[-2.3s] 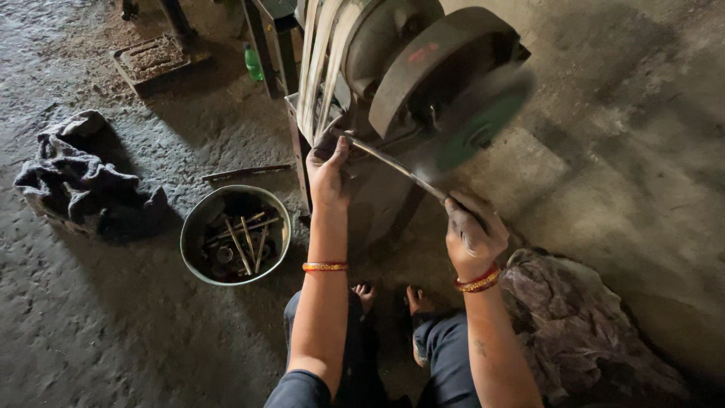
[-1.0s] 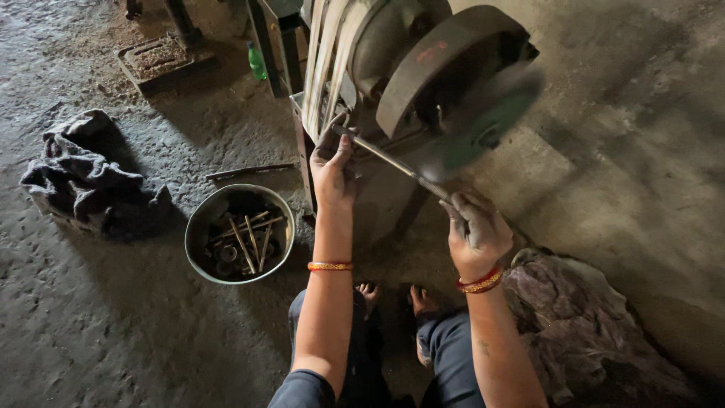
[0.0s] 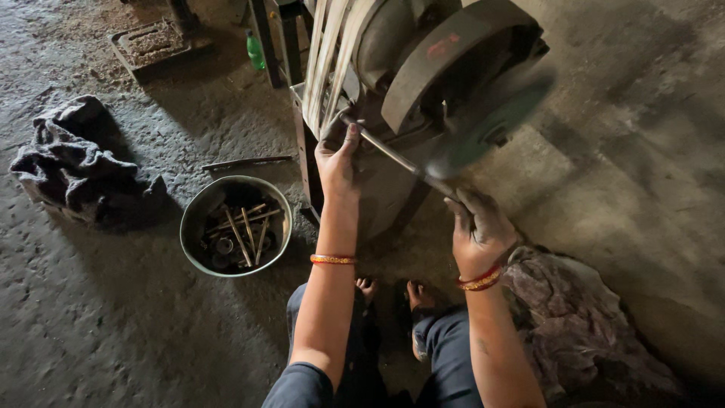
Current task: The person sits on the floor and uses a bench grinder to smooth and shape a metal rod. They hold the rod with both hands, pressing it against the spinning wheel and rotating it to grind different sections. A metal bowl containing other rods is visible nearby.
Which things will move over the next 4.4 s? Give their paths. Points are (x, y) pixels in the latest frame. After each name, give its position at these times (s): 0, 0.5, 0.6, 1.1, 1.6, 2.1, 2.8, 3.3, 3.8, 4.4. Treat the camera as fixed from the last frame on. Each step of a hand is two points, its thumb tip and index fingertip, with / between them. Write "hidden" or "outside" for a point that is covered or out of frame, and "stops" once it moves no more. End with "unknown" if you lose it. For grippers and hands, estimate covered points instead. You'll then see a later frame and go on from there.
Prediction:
long shiny metal rod: (410, 167) (421, 168) (431, 168) (435, 203) (461, 233) (451, 191) (446, 187) (451, 197) (452, 199) (460, 212)
left hand: (355, 126)/(351, 115) (369, 132)/(364, 118) (376, 135)/(371, 125) (384, 180)/(374, 173) (443, 291)/(453, 278) (456, 215)/(488, 201) (465, 194)/(481, 199) (468, 202)/(484, 207) (470, 207)/(481, 211) (476, 215)/(484, 226)
right hand: (452, 197)/(463, 190) (470, 193)/(480, 188) (477, 193)/(482, 188) (493, 228)/(504, 224) (439, 270)/(451, 258) (470, 221)/(479, 208) (472, 216)/(477, 205) (475, 222)/(481, 214) (480, 235)/(487, 225) (483, 241)/(491, 237)

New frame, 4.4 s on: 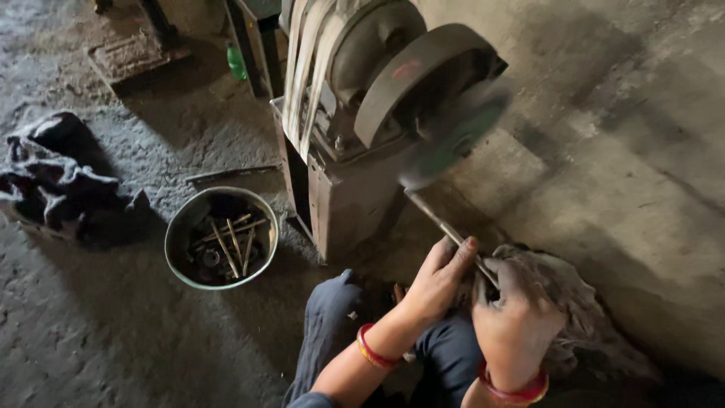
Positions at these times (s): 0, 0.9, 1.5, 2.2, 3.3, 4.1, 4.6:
right hand: (480, 268)/(488, 264) (479, 272)/(486, 261) (492, 281)/(494, 272) (489, 277)/(493, 267) (487, 277)/(491, 269) (490, 278)/(492, 277) (484, 279)/(490, 270)

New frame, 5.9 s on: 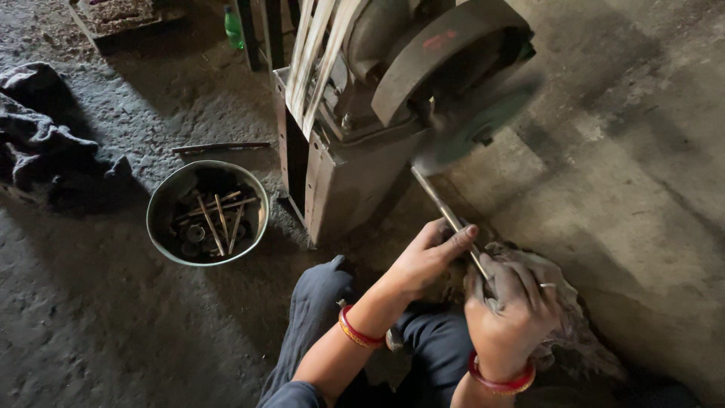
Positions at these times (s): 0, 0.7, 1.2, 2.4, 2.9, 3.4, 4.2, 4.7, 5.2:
long shiny metal rod: (455, 224) (458, 227) (442, 209) (437, 198) (444, 205) (444, 206) (451, 212) (463, 226) (459, 225)
left hand: (473, 231)/(479, 234) (473, 233)/(477, 233) (455, 211)/(462, 213) (451, 201)/(459, 205) (458, 210)/(469, 205) (456, 209)/(463, 204) (462, 216)/(468, 209) (477, 233)/(486, 225) (474, 227)/(481, 227)
right hand: (477, 266)/(485, 258) (475, 263)/(489, 257) (460, 244)/(474, 242) (457, 230)/(466, 228) (467, 238)/(475, 236) (465, 243)/(475, 234) (467, 244)/(479, 237) (484, 252)/(494, 252) (470, 264)/(483, 248)

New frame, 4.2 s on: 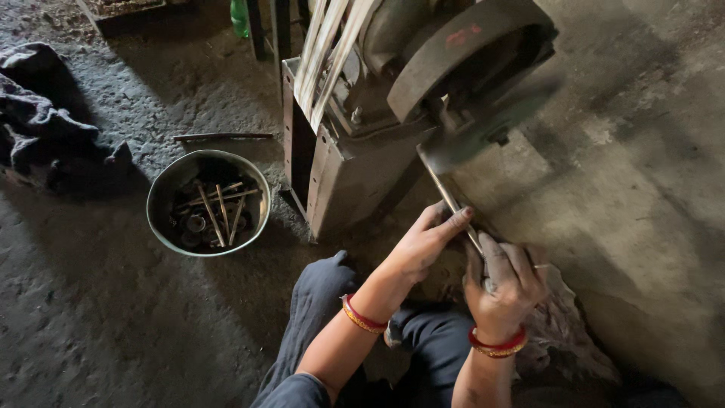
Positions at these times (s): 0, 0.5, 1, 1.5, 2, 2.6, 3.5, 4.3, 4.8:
long shiny metal rod: (454, 207) (467, 221) (463, 220) (461, 218) (458, 215) (460, 217) (461, 217) (463, 219) (465, 223)
left hand: (465, 211)/(470, 205) (480, 228)/(488, 221) (478, 222)/(484, 223) (479, 224)/(479, 225) (479, 221)/(480, 220) (483, 226)/(480, 226) stops
right hand: (471, 239)/(483, 233) (488, 248)/(497, 247) (473, 259)/(486, 243) (480, 258)/(495, 257) (482, 255)/(493, 255) (483, 256)/(495, 260) (483, 258)/(496, 258) stops

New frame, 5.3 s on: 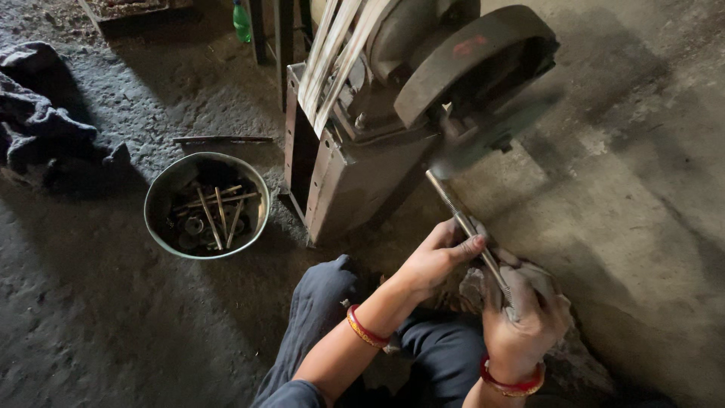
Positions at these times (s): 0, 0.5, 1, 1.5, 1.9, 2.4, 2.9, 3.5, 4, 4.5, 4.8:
right hand: (490, 269)/(503, 272) (483, 266)/(504, 272) (484, 265)/(502, 269) (486, 267)/(501, 271) (483, 265)/(499, 271) (485, 267)/(499, 260) (485, 264)/(497, 260) (485, 266)/(493, 271) (481, 266)/(490, 265) (484, 269)/(496, 261) (483, 266)/(495, 260)

